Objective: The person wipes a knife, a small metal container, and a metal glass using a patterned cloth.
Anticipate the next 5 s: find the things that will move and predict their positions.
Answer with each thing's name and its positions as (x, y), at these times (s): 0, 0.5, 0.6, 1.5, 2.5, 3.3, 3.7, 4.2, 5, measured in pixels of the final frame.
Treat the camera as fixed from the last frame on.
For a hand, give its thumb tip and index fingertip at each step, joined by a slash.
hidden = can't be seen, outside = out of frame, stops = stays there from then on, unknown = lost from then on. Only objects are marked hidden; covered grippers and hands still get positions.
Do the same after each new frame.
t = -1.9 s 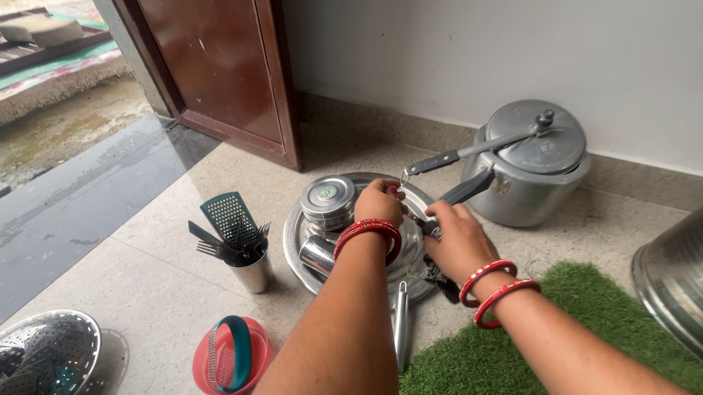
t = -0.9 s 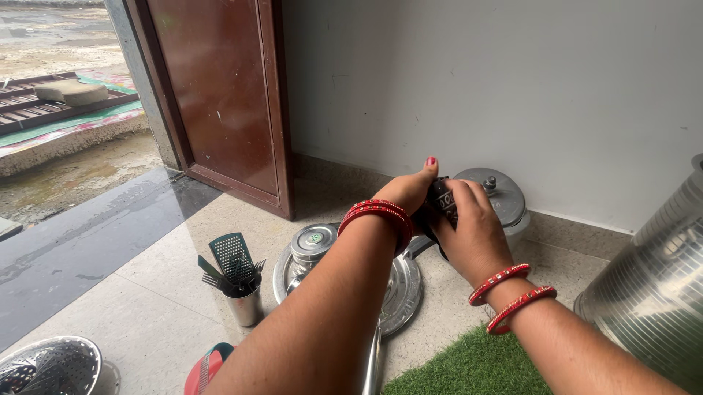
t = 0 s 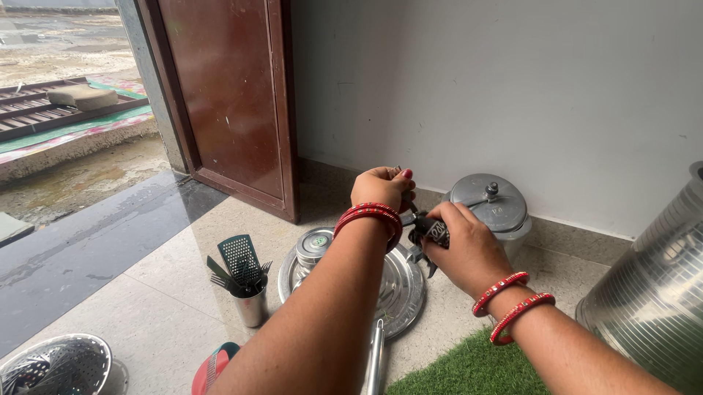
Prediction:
black patterned cloth: (429, 235) (441, 227) (441, 219) (366, 257) (319, 277) (372, 269) (376, 279) (367, 287) (371, 281)
small dark-handled utensil: (413, 208) (410, 260) (423, 254) (330, 204) hidden hidden hidden hidden hidden
teal-handled knife: hidden hidden hidden hidden hidden hidden hidden (342, 299) (328, 230)
left hand: (409, 171)/(410, 180) (410, 167)/(428, 192) (412, 165)/(434, 186) (322, 190)/(324, 185) (229, 243)/(233, 243) (303, 250)/(312, 243) (334, 261)/(340, 259) (338, 250)/(342, 250) (333, 230)/(326, 236)
right hand: (423, 240)/(433, 221) (437, 200)/(436, 201) (426, 194)/(420, 190) (349, 257)/(360, 234) (305, 278)/(316, 254) (368, 271)/(369, 253) (373, 284)/(378, 276) (370, 288)/(368, 274) (357, 274)/(361, 275)

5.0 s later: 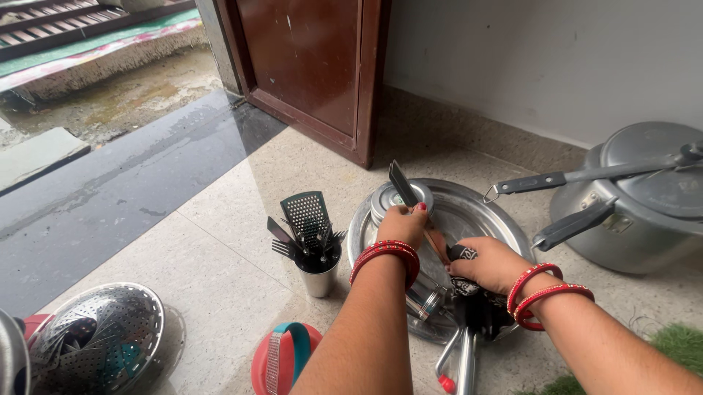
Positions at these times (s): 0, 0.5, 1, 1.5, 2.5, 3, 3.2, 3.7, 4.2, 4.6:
black patterned cloth: (470, 283) (511, 291) (579, 185) (627, 173) (566, 193) (535, 251) (535, 259) (550, 250) (524, 215) (523, 236)
teal-handled knife: (409, 197) (408, 169) (472, 149) (514, 138) (475, 119) (422, 108) (383, 105) (387, 114) (448, 120) (438, 116)
brown-handled knife: (433, 236) (437, 239) (485, 252) (501, 241) (517, 192) (475, 143) (444, 141) (474, 188) (477, 164) (470, 170)
left hand: (422, 204)/(408, 209) (435, 180)/(438, 180) (519, 186)/(513, 182) (552, 198)/(553, 189) (501, 169)/(499, 163) (468, 143)/(460, 143) (432, 127)/(429, 132) (415, 141)/(415, 162) (489, 149)/(472, 170) (471, 137)/(478, 157)
right hand: (450, 270)/(454, 271) (482, 242)/(482, 243) (576, 131)/(555, 145) (598, 141)/(587, 153) (543, 158)/(528, 178) (498, 250)/(498, 237) (508, 270)/(512, 248) (595, 254)/(577, 232) (492, 238)/(511, 205) (491, 252)/(499, 237)

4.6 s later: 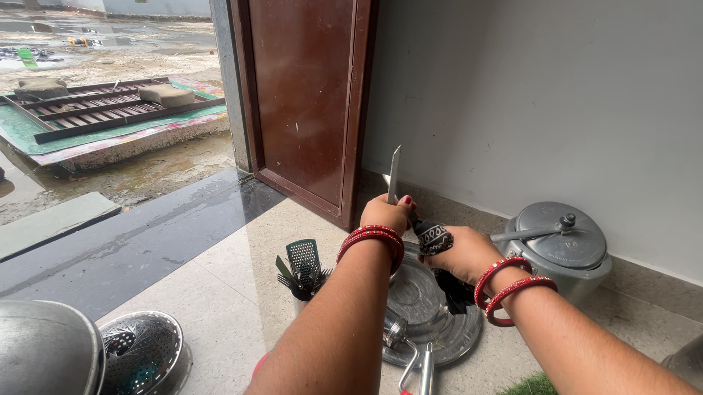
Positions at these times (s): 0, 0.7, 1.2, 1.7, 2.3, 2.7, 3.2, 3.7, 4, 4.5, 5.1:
black patterned cloth: (439, 252) (471, 275) (452, 260) (452, 258) (465, 240) (479, 227) (466, 231) (412, 256) (400, 257) (403, 258) (425, 243)
teal-handled knife: (393, 187) (361, 181) (415, 190) (433, 205) (438, 211) (430, 222) (392, 225) (326, 210) (307, 217) (304, 215) (391, 198)
brown-handled knife: (410, 215) (393, 233) (438, 216) (460, 206) (464, 207) (414, 271) (389, 201) (327, 241) (298, 228) (311, 280) hidden
left hand: (409, 197)/(415, 209) (380, 189)/(385, 202) (434, 209)/(432, 216) (441, 249)/(439, 235) (446, 251)/(434, 245) (433, 261)/(430, 252) (397, 236)/(391, 232) (329, 241)/(322, 235) (293, 242)/(297, 246) (301, 236)/(299, 239) (397, 192)/(405, 219)
right hand: (422, 261)/(428, 255) (453, 283)/(463, 270) (427, 250)/(433, 246) (442, 215)/(446, 226) (457, 204)/(459, 213) (482, 192)/(487, 201) (461, 195)/(465, 205) (394, 229)/(402, 233) (383, 236)/(390, 240) (387, 240)/(392, 242) (420, 204)/(432, 218)

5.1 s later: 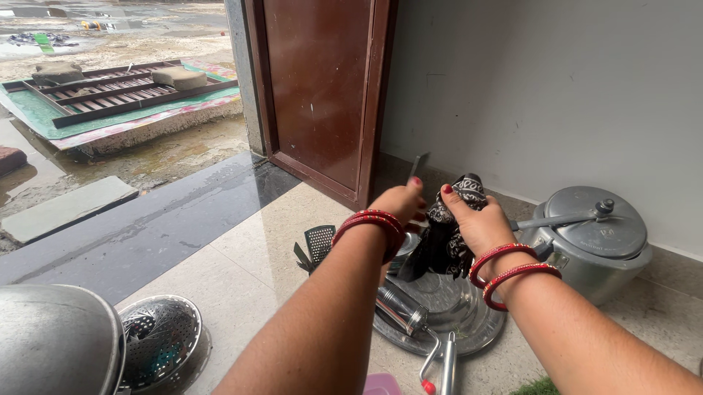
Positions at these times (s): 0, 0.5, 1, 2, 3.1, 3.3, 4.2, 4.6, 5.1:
black patterned cloth: (450, 228) (447, 221) (475, 212) (499, 205) (507, 203) (532, 199) (485, 210) (469, 204) (452, 251)
teal-handled knife: (414, 181) (425, 230) (459, 210) (452, 227) (460, 217) (473, 212) (491, 176) (461, 189) (419, 169)
left hand: (420, 174)/(428, 202) (429, 169)/(445, 180) (464, 184)/(461, 191) (455, 240)/(452, 237) (456, 231)/(461, 229) (460, 234)/(463, 234) (465, 197)/(456, 203) (469, 167)/(470, 174) (418, 158)/(427, 166)
right hand: (446, 187)/(457, 202) (429, 204)/(424, 200) (459, 194)/(462, 191) (498, 174)/(502, 183) (515, 159)/(517, 176) (534, 156)/(534, 177) (474, 181)/(476, 190) (445, 200)/(452, 199) (437, 262)/(444, 250)

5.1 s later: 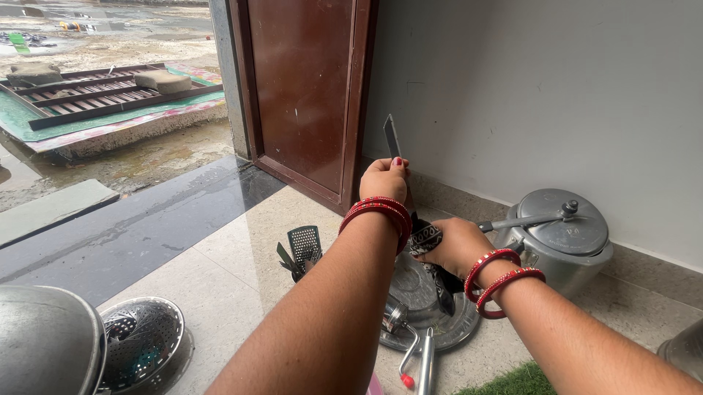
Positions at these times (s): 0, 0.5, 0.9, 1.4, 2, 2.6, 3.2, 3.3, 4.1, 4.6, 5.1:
black patterned cloth: (431, 248) (445, 240) (435, 245) (440, 244) (444, 230) (467, 213) (472, 205) (479, 196) (490, 195) (487, 201) (465, 206)
teal-handled knife: (399, 170) (399, 188) (411, 173) (413, 168) (432, 208) (470, 180) (471, 181) (470, 184) (447, 228) (433, 246) (442, 208)
left hand: (398, 159)/(407, 166) (391, 159)/(403, 172) (406, 151)/(416, 158) (410, 153)/(417, 160) (440, 178)/(442, 191) (452, 200)/(444, 198) (432, 198)/(445, 191) (431, 202)/(444, 193) (454, 215)/(450, 217) (458, 216)/(451, 215) (433, 213)/(446, 197)
right hand: (416, 259)/(424, 247) (431, 218)/(438, 225) (417, 246)/(423, 238) (421, 238)/(428, 234) (426, 200)/(427, 205) (464, 173)/(466, 183) (468, 171)/(471, 176) (475, 162)/(479, 169) (486, 164)/(491, 170) (481, 168)/(484, 174) (454, 199)/(463, 193)

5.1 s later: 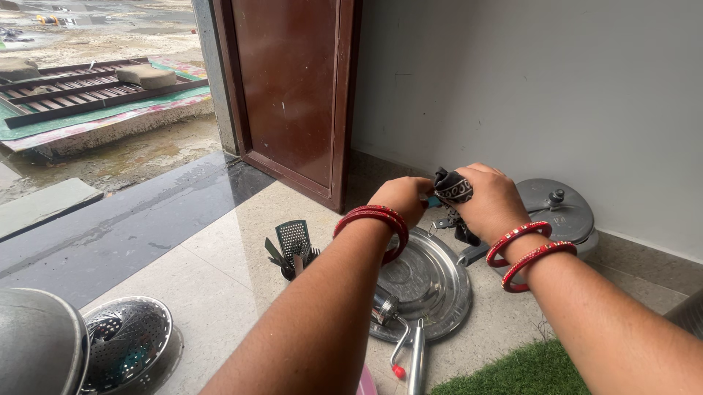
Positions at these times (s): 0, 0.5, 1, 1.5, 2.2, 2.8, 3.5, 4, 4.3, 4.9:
black patterned cloth: (455, 197) (466, 197) (456, 210) (419, 226) (380, 237) (395, 245) (466, 301) (478, 309) (494, 315) (499, 311)
teal-handled knife: (433, 200) (440, 193) (435, 201) (334, 193) hidden hidden (280, 241) stops
left hand: (423, 204)/(437, 188) (430, 199)/(441, 194) (438, 195)/(438, 189) (329, 165)/(325, 162) (293, 203)/(295, 195) (329, 204)/(333, 202) (433, 298)/(433, 292) (428, 325)/(425, 318) (429, 328)/(425, 318) (424, 319)/(416, 310)
right hand: (444, 190)/(453, 184) (454, 185)/(475, 185) (448, 177)/(455, 184) (403, 209)/(412, 205) (362, 225)/(372, 224) (376, 232)/(386, 230) (453, 299)/(458, 287) (471, 311)/(473, 300) (487, 320)/(483, 308) (491, 316)/(490, 304)

